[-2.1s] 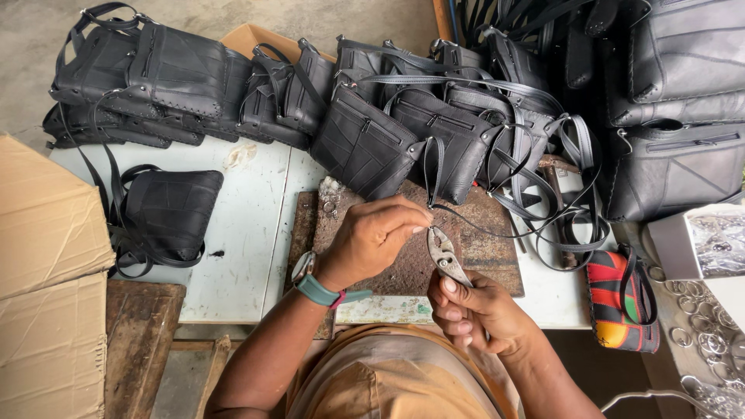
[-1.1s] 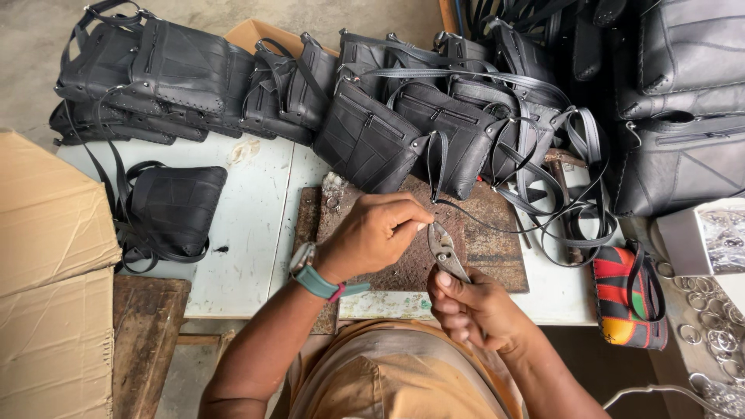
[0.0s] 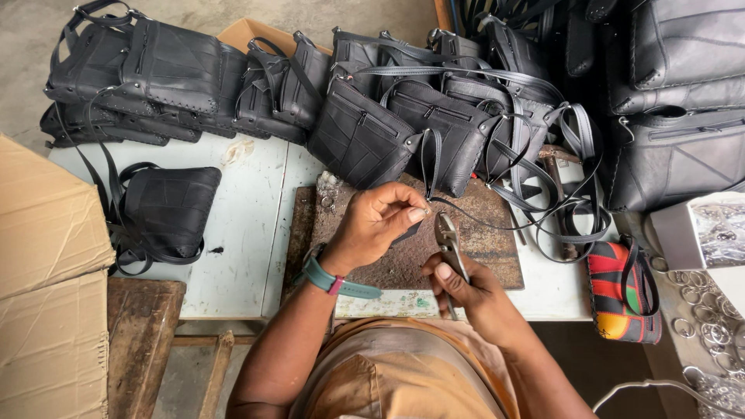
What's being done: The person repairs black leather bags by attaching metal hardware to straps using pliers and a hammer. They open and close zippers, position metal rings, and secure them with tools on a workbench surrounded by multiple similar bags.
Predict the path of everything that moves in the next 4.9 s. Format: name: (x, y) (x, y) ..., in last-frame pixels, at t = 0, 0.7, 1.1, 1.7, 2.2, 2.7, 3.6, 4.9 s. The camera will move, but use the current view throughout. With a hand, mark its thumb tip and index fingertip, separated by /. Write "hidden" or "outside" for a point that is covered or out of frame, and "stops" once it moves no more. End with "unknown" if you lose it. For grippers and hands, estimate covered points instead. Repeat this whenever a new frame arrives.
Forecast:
silver slip-joint pliers: (451, 250) (466, 249) (459, 240) (452, 241) (451, 218) (463, 229) (476, 240) (496, 246)
black leather shoulder bag: (361, 139) (361, 139) (361, 139) (361, 139) (361, 139) (361, 139) (369, 144) (405, 212)
left hand: (420, 213)/(425, 209) (427, 229)/(429, 224) (424, 218)/(432, 202) (420, 217)/(424, 208) (435, 196)/(436, 187) (433, 204)/(433, 196) (354, 118)/(352, 97) (391, 170)/(395, 151)
right hand: (439, 266)/(426, 274) (459, 264)/(480, 262) (450, 259)/(458, 277) (445, 259)/(450, 278) (435, 227)/(439, 235) (449, 238)/(462, 244) (469, 245)/(471, 254) (484, 252)/(484, 263)

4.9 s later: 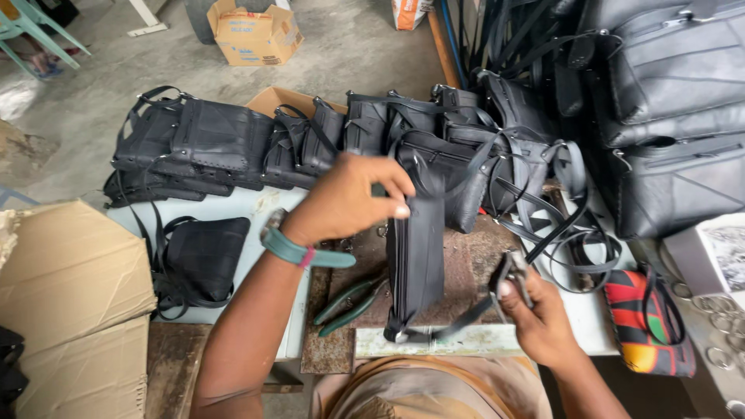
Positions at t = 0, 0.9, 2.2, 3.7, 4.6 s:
silver slip-joint pliers: (510, 279) (474, 273) (484, 257) (487, 263) (508, 257)
black leather shoulder bag: (416, 250) (444, 282) (456, 287) (453, 275) (445, 278)
left hand: (401, 213)/(403, 196) (440, 231)/(439, 225) (467, 232)/(465, 226) (461, 240)/(461, 227) (453, 250)/(453, 242)
right hand: (499, 285)/(500, 297) (466, 283)/(464, 293) (476, 268)/(481, 267) (473, 281)/(475, 292) (527, 268)/(524, 233)

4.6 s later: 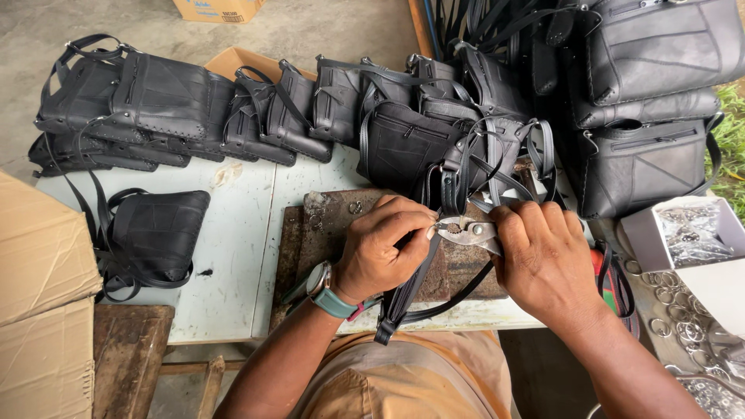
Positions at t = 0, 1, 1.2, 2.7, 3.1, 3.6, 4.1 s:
silver slip-joint pliers: (480, 234) (479, 234) (481, 231) (480, 253) (480, 255) (498, 238) (563, 242)
black leather shoulder bag: (419, 256) (416, 259) (416, 258) (414, 271) (414, 273) (411, 260) (389, 247)
left hand: (428, 227)/(427, 219) (430, 231)/(430, 227) (429, 231)/(428, 225) (429, 254)/(432, 247) (431, 255)/(434, 248) (421, 242)/(420, 242) (379, 226)/(379, 219)
right hand: (498, 246)/(497, 210) (515, 234)/(511, 222) (505, 232)/(509, 217) (511, 258)/(514, 243) (517, 260)/(522, 254) (510, 254)/(534, 242) (552, 261)/(579, 241)

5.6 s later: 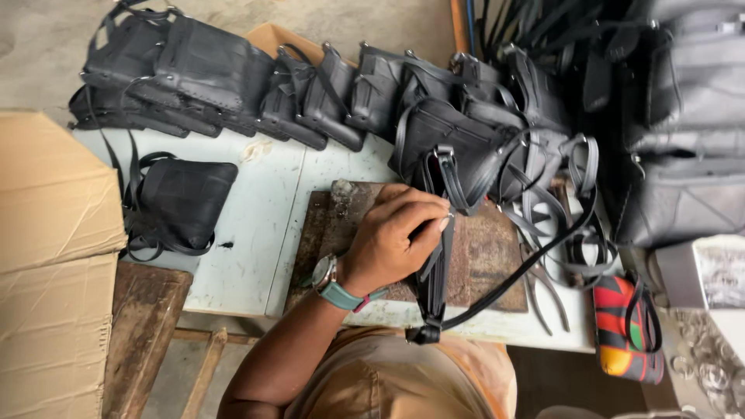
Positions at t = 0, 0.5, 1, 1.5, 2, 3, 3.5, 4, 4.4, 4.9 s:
black leather shoulder bag: (434, 250) (436, 257) (439, 239) (421, 220) (441, 179) (183, 78) (213, 99) (301, 127) (311, 114) (322, 74)
left hand: (441, 220)/(441, 211) (442, 221)/(442, 213) (447, 217)/(444, 188) (441, 156)/(442, 138) (446, 134)/(439, 86) (181, 40)/outside (211, 47)/(180, 6) (279, 59)/(265, 33) (301, 68)/(287, 39) outside
right hand: outside outside (458, 287)/(499, 215) (431, 232)/(462, 173) (470, 157)/(469, 119) unknown

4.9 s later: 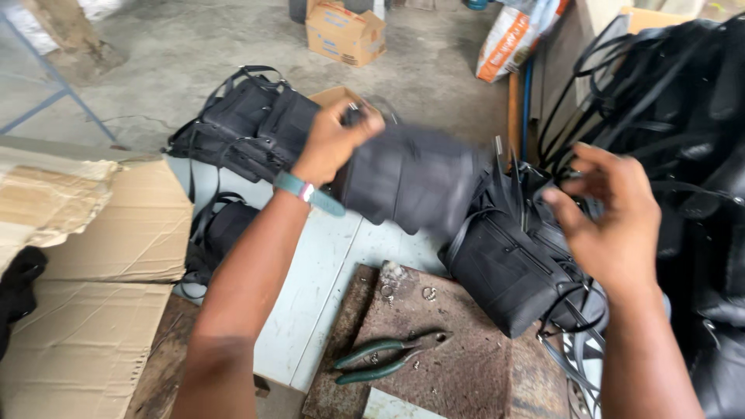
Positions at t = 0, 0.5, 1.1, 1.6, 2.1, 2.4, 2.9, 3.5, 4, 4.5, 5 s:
black leather shoulder bag: (407, 180) (373, 158) (343, 139) (341, 146) stops
black leather shoulder bag: (508, 271) (508, 271) (508, 271) (508, 271) (508, 271) (508, 271) (508, 271) (503, 274) (517, 270) (544, 233) (537, 231)
black leather shoulder bag: (574, 260) (574, 260) (574, 260) (574, 260) (574, 260) (574, 260) (574, 260) (583, 273) (614, 255) (664, 324) (664, 324)
green-handled pliers: (390, 355) (390, 355) (390, 355) (390, 355) (390, 355) (390, 355) (400, 349) (444, 366) stops
right hand: (543, 198)/(576, 153) (519, 254)/(542, 221) (523, 270)/(534, 254) (542, 310)/(583, 314) (550, 397)/(566, 402) (614, 410)/(619, 401) (609, 371)/(612, 365) (589, 309)/(605, 303) (615, 277)/(644, 259) (538, 318)/(512, 286) (545, 311)/(530, 291)

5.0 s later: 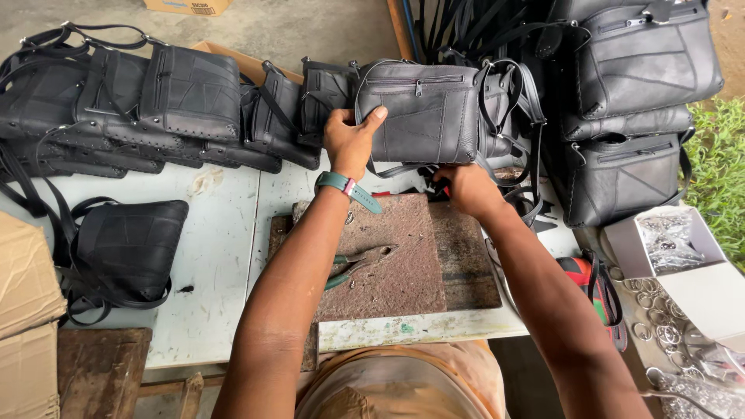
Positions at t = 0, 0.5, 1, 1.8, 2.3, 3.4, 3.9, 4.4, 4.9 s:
silver slip-joint pliers: (497, 270) hidden hidden (504, 273) (512, 280) (516, 285) stops
black leather shoulder bag: (417, 113) (413, 119) (415, 121) (396, 156) stops
green-handled pliers: (353, 264) (353, 264) (353, 264) (353, 264) (342, 267) (334, 245) (309, 251) stops
claw hammer: (526, 215) (526, 215) (526, 215) (526, 215) (526, 215) (526, 215) (526, 215) (531, 216) (549, 191)
red and black leather scraps: (438, 184) (408, 253) (408, 253) (408, 253) (408, 253) (408, 253) (406, 230) (409, 249) (409, 249)
black leather scraps: hidden (436, 180) (425, 184) (443, 228) (443, 228) (443, 228) (441, 219) stops
left hand: (384, 109)/(363, 115) (379, 118)/(356, 124) (381, 119)/(357, 123) (349, 227)/(330, 192) (331, 282)/(336, 252) (340, 258)/(338, 232) (441, 273)/(452, 261) (368, 250)/(367, 245) (374, 253)/(376, 241)
right hand: (455, 189)/(438, 177) (449, 225)/(421, 205) (435, 182)/(439, 182) (503, 269)/(513, 257) (517, 311)/(533, 279) (494, 241)/(503, 238) (467, 290)/(466, 283) (525, 248)/(549, 226) (549, 229)/(573, 211)

